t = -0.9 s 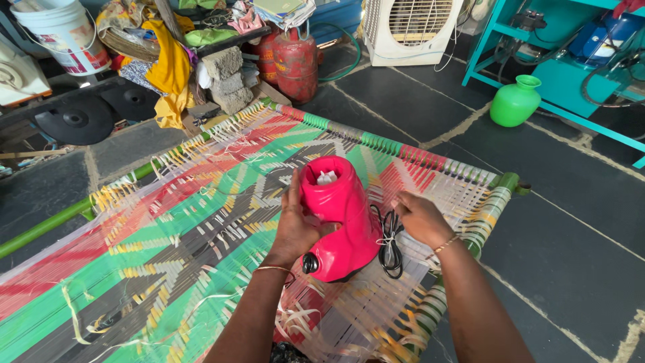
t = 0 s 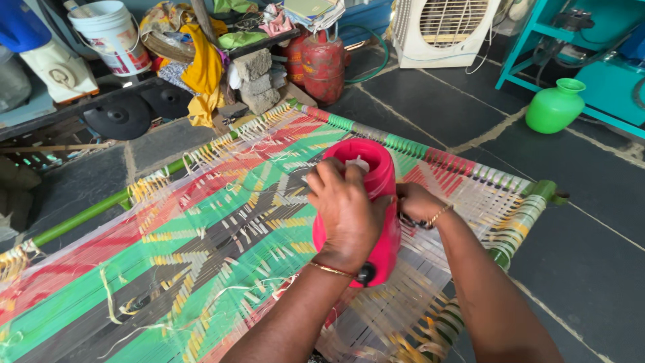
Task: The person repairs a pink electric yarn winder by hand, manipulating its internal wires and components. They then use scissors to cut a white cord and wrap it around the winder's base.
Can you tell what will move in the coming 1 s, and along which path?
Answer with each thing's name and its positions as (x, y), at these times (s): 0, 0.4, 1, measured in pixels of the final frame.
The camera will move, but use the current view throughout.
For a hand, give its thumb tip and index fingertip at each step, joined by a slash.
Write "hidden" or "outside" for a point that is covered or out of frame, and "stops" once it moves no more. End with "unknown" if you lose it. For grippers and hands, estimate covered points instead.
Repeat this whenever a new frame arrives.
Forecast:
pink electric yarn winder base: (365, 217) (369, 238) (349, 242)
bundled black power cord: (411, 220) (407, 225) (389, 231)
left hand: (388, 200)/(361, 171) (393, 204)/(361, 189) (344, 246)/(331, 192)
right hand: (391, 204)/(385, 199) (382, 215)/(375, 209) (376, 181)/(371, 171)

